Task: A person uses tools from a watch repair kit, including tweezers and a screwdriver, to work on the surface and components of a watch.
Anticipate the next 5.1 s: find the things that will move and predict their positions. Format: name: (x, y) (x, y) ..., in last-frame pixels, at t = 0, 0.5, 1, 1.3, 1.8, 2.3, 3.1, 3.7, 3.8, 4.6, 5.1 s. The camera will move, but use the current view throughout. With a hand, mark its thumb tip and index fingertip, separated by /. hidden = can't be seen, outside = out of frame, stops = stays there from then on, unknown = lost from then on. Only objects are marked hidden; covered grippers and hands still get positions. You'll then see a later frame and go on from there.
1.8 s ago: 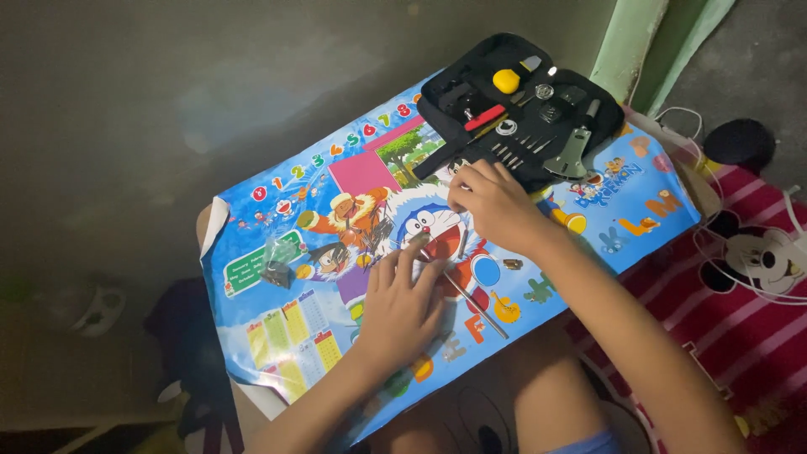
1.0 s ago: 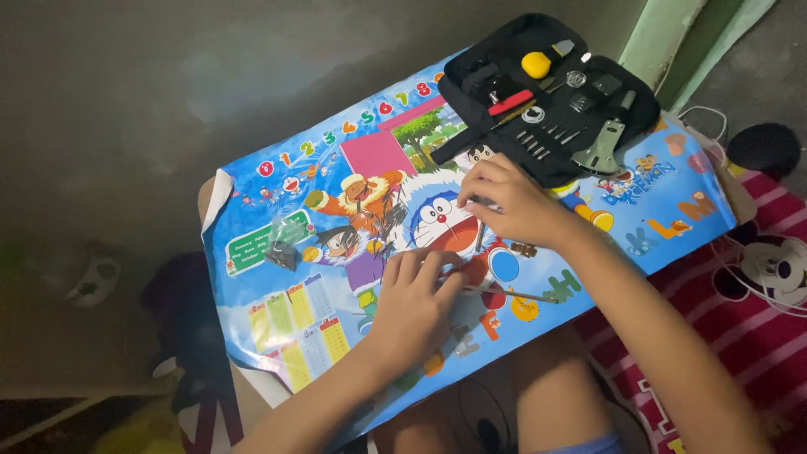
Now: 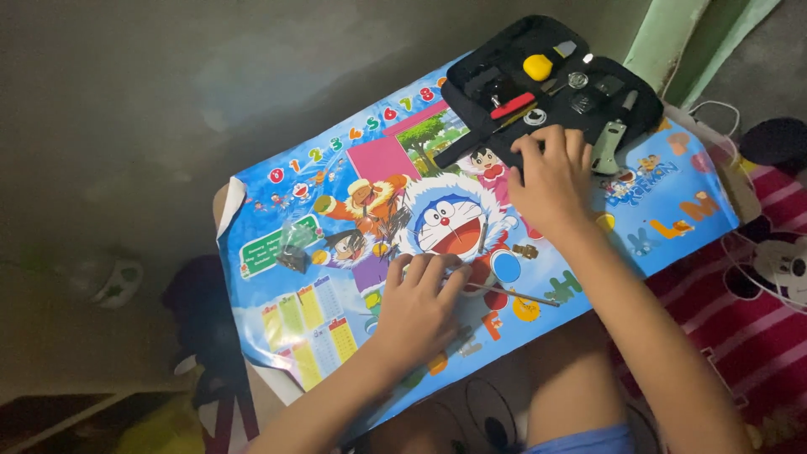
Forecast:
left hand: (450, 294)/(468, 273) (455, 291)/(461, 275) (461, 292)/(464, 275) (461, 302)/(476, 285) (465, 304)/(474, 288) (458, 306)/(478, 286) (467, 299)/(467, 284) (454, 301)/(460, 284) stops
right hand: (517, 170)/(520, 156) (506, 162)/(522, 144) (485, 161)/(517, 146) (500, 170)/(488, 154) (514, 176)/(488, 161) (486, 170)/(495, 130) (489, 160)/(489, 135) (490, 154)/(502, 130) (495, 150)/(512, 129) (504, 154)/(531, 124) (503, 157)/(518, 129)

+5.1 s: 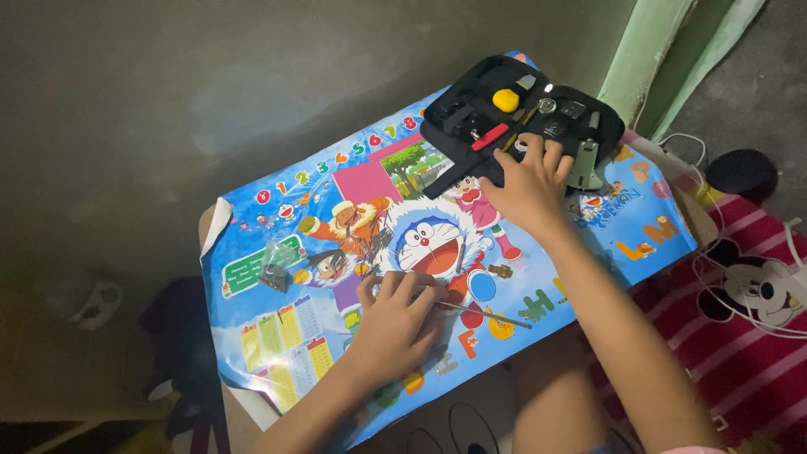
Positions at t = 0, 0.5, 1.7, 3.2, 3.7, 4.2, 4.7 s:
left hand: (435, 319)/(442, 296) (434, 317)/(439, 299) (467, 328)/(461, 298) (464, 341)/(457, 326) (444, 339)/(452, 321) (445, 324)/(447, 315) (440, 327)/(449, 320)
right hand: (483, 178)/(497, 153) (487, 168)/(497, 152) (548, 101)/(566, 83) (453, 193)/(448, 187) (743, 378)/(625, 280) (681, 370)/(580, 297) (545, 257)/(545, 244)

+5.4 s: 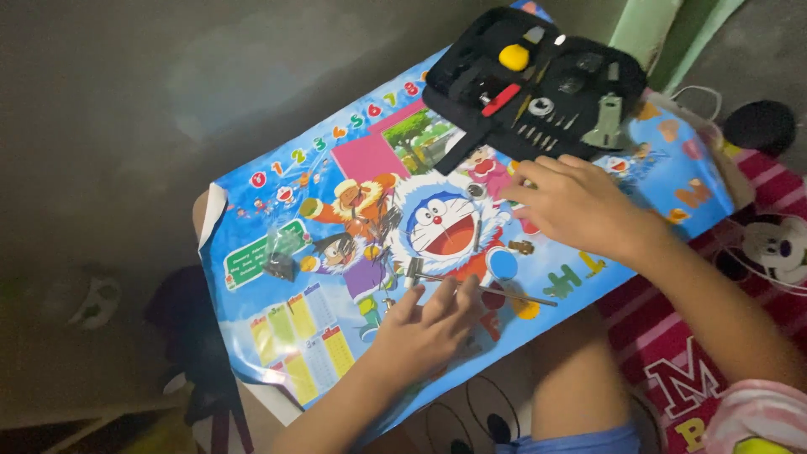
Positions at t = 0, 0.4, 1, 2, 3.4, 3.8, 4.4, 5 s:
small metal watch hammer: (485, 289) (485, 289) (485, 289) (485, 289) (485, 289) (485, 289) (471, 282) (459, 275)
small clear plastic bag of parts: (281, 259) (281, 259) (275, 240) (317, 257) (250, 248) (263, 250) (277, 268) (274, 270)
left hand: (472, 319)/(472, 293) (468, 309)/(472, 288) (290, 230)/(244, 222) (349, 256)/(321, 232) (270, 235)/(215, 234) (291, 240)/(224, 229) (286, 253)/(262, 244) (385, 291)/(376, 278)
right hand: (521, 214)/(512, 199) (516, 207)/(526, 209) (505, 189)/(506, 189) (329, 242)/(335, 242) (359, 198)/(371, 200) (358, 229)/(368, 221) (377, 286)/(452, 280) (416, 273)/(429, 260)

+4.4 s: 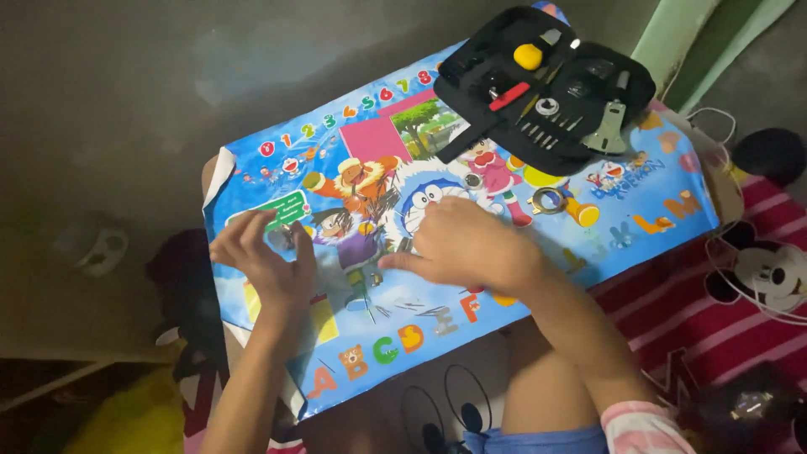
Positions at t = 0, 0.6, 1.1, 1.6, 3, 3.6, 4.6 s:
small metal watch hammer: (466, 268) (460, 264) hidden hidden hidden hidden (428, 246)
left hand: (296, 224)/(275, 211) (387, 269)/(380, 256) (348, 229)/(347, 231) (342, 230)/(341, 236) (366, 244)/(355, 243) (354, 241)/(353, 252) (361, 241)/(362, 241)
right hand: (381, 261)/(453, 266) (419, 258)/(433, 246) (415, 216)/(404, 202) (419, 223)/(420, 224) (400, 227)/(403, 237) (393, 219)/(410, 242) (390, 233)/(411, 257)

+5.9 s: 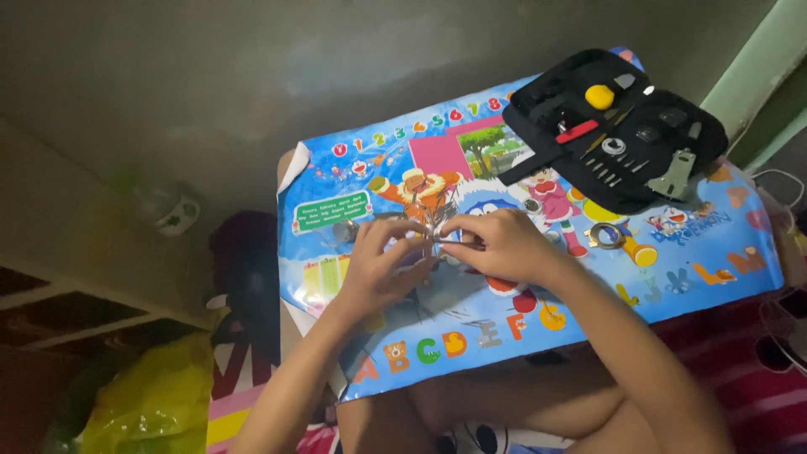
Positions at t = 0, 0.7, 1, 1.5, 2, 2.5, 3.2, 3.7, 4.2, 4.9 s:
small metal watch hammer: (482, 247) (488, 258) (509, 228) (538, 186) (532, 181) (538, 181) (529, 170) stops
left hand: (432, 254)/(430, 245) (440, 276)/(433, 240) (417, 238)/(412, 219) (402, 233)/(407, 219) (414, 244)/(423, 234) (449, 274)/(448, 277) (439, 275)/(442, 273) (392, 257)/(428, 232) (367, 232)/(404, 218) (413, 242)/(412, 228)
right hand: (448, 244)/(442, 237) (450, 261)/(446, 259) (509, 198)/(512, 202) (524, 184)/(518, 184) (526, 178)/(521, 180) (554, 159)/(540, 159) (520, 259)/(517, 248) (506, 305)/(506, 305) (515, 276)/(517, 280) (532, 260)/(522, 264)

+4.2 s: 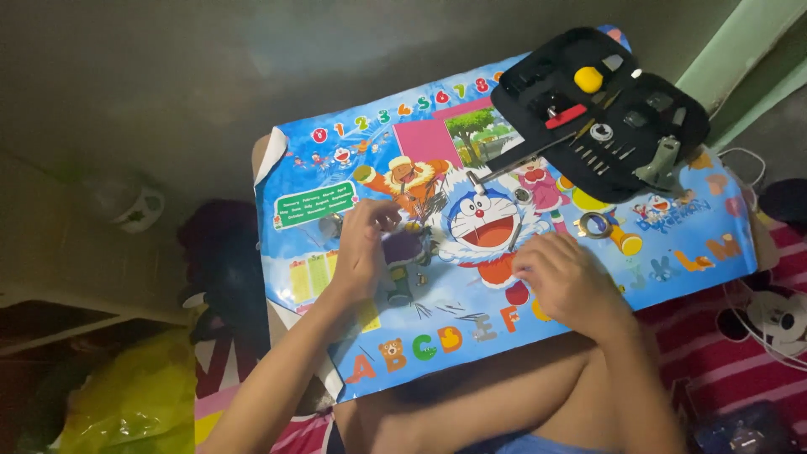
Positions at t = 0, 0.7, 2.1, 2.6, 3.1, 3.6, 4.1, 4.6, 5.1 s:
left hand: (365, 231)/(401, 211) (410, 235)/(408, 221) (451, 313)/(440, 303) (457, 307)/(442, 301) (444, 295)/(430, 290) (390, 304)/(386, 304) (395, 287)/(392, 285) (419, 311)/(404, 312) (432, 278)/(418, 282)
right hand: (515, 268)/(516, 272) (532, 253)/(522, 257) (514, 276)/(510, 271) (512, 278)/(509, 271) (507, 295)/(513, 313) (475, 376)/(466, 359) (491, 345)/(475, 333) (504, 332)/(481, 314) (473, 287)/(475, 297)

